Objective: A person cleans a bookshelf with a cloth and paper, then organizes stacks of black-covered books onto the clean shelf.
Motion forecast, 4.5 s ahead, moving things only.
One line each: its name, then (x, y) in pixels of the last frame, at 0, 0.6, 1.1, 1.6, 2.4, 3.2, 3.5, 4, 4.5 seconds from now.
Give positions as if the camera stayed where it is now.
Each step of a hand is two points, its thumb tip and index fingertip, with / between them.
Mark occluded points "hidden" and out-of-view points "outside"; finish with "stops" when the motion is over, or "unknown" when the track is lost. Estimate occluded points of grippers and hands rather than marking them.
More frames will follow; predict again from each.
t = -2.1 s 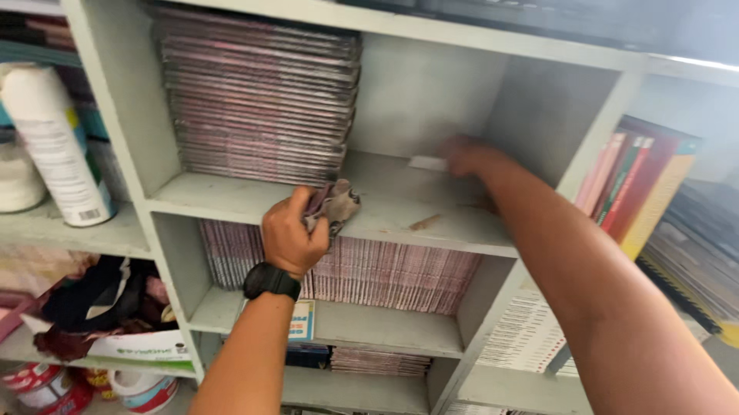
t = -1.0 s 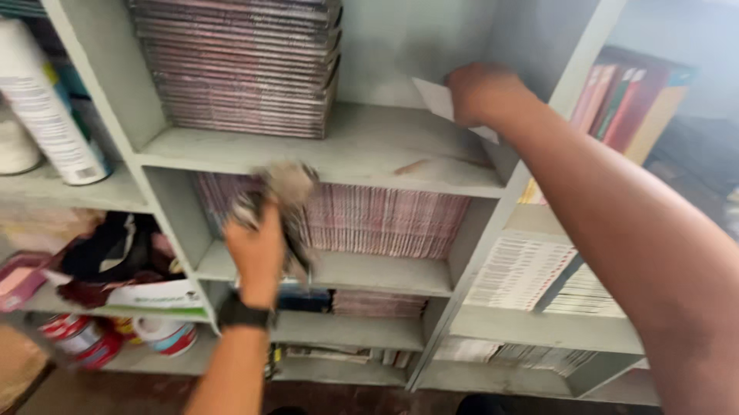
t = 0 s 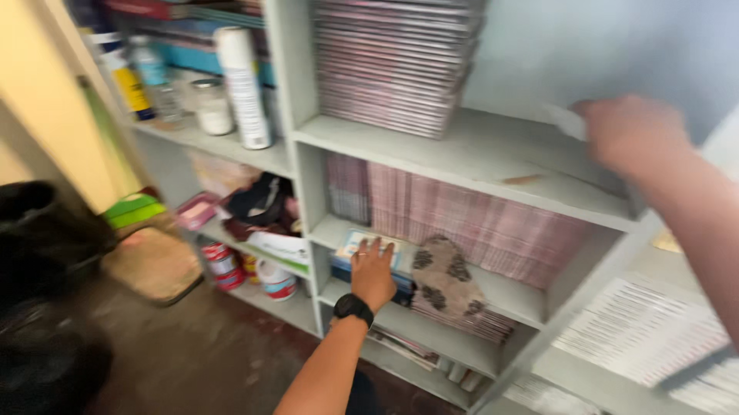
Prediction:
white paper card: (570, 122) (593, 94) hidden hidden hidden (610, 136) (571, 150) (610, 158) (524, 131)
laminated card with cream-white back: (367, 248) (366, 237) (386, 247) (393, 249) (494, 223) (493, 217) (499, 218) (505, 216) (498, 212)
left hand: (391, 282)/(395, 245) (384, 240)/(388, 240) (390, 262)/(388, 255) (374, 244)/(362, 230) (472, 216)/(461, 209) (479, 211)/(470, 203) (487, 212)/(475, 203) (490, 210)/(477, 200) (494, 216)/(478, 204)
right hand: (609, 146)/(576, 129) (619, 128)/(616, 94) (607, 162)/(598, 149) (599, 161)/(581, 135) (569, 153)/(567, 127) (590, 135)/(593, 138) (567, 162)/(564, 152) (554, 147)/(579, 142) (549, 142)/(509, 121)

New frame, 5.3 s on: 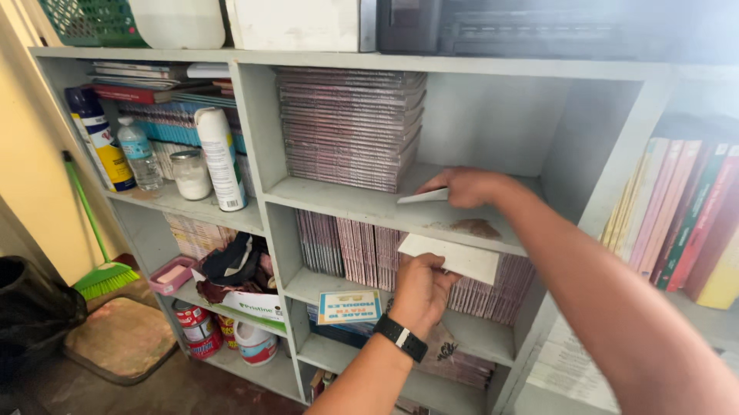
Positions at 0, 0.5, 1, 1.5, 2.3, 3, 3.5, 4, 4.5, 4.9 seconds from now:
white paper card: (427, 196) (510, 182) (465, 202) (478, 182) (469, 218) (470, 192) (499, 157) (515, 174) (512, 174) (504, 203)
laminated card with cream-white back: (449, 257) (460, 257) (459, 253) (456, 254) (458, 254) (455, 256) (504, 269) (508, 265) (509, 259) (504, 259)
left hand: (448, 261)/(434, 248) (461, 263)/(447, 251) (463, 256)/(444, 247) (455, 259)/(440, 251) (457, 262)/(439, 250) (453, 266)/(436, 252) (507, 270)/(489, 255) (508, 273)/(489, 252) (506, 265)/(485, 247) (507, 262)/(485, 244)
right hand: (455, 207)/(413, 204) (516, 192)/(502, 190) (470, 218)/(472, 208) (490, 196)/(468, 184) (507, 228)/(466, 221) (500, 211)/(473, 195) (512, 170)/(505, 152) (534, 180)/(538, 188) (538, 196)/(534, 196) (522, 216)/(526, 221)

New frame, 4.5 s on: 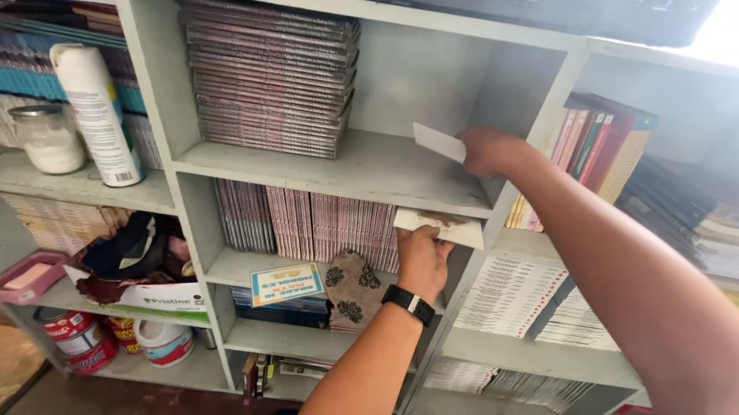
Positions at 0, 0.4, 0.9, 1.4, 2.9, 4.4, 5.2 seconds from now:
white paper card: (443, 144) (436, 173) (423, 178) (432, 123) (417, 139) (394, 163) (414, 158)
laminated card with cream-white back: (440, 227) (437, 228) (435, 227) (433, 243) (408, 226) (412, 223) (419, 221)
left hand: (439, 233)/(417, 218) (441, 231)/(419, 215) (439, 233)/(415, 217) (436, 254)/(423, 241) (407, 240)/(393, 236) (413, 228)/(393, 216) (419, 228)/(400, 216)
right hand: (468, 166)/(462, 166) (453, 186)/(455, 191) (445, 206)/(449, 205) (447, 135)/(441, 124) (427, 156)/(416, 152) (420, 173)/(380, 173) (424, 186)/(423, 184)

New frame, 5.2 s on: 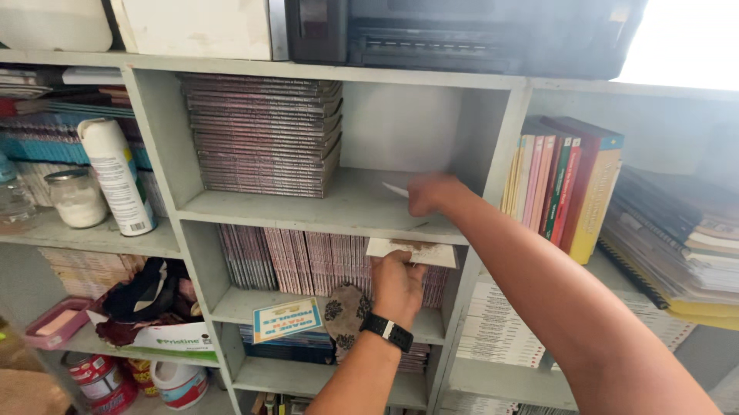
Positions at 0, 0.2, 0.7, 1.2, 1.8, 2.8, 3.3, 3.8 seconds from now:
white paper card: (400, 191) (408, 203) (389, 213) (386, 231) (275, 307) outside outside outside
laminated card with cream-white back: (412, 251) (413, 250) (408, 251) (388, 269) (243, 343) outside outside outside
left hand: (412, 258)/(394, 247) (412, 258)/(393, 245) (411, 258)/(391, 244) (389, 282)/(376, 276) (242, 366)/(223, 345) outside outside outside
right hand: (410, 217)/(411, 215) (414, 219)/(415, 218) (414, 229)/(395, 219) (418, 250)/(393, 231) (286, 320)/(261, 311) outside outside outside

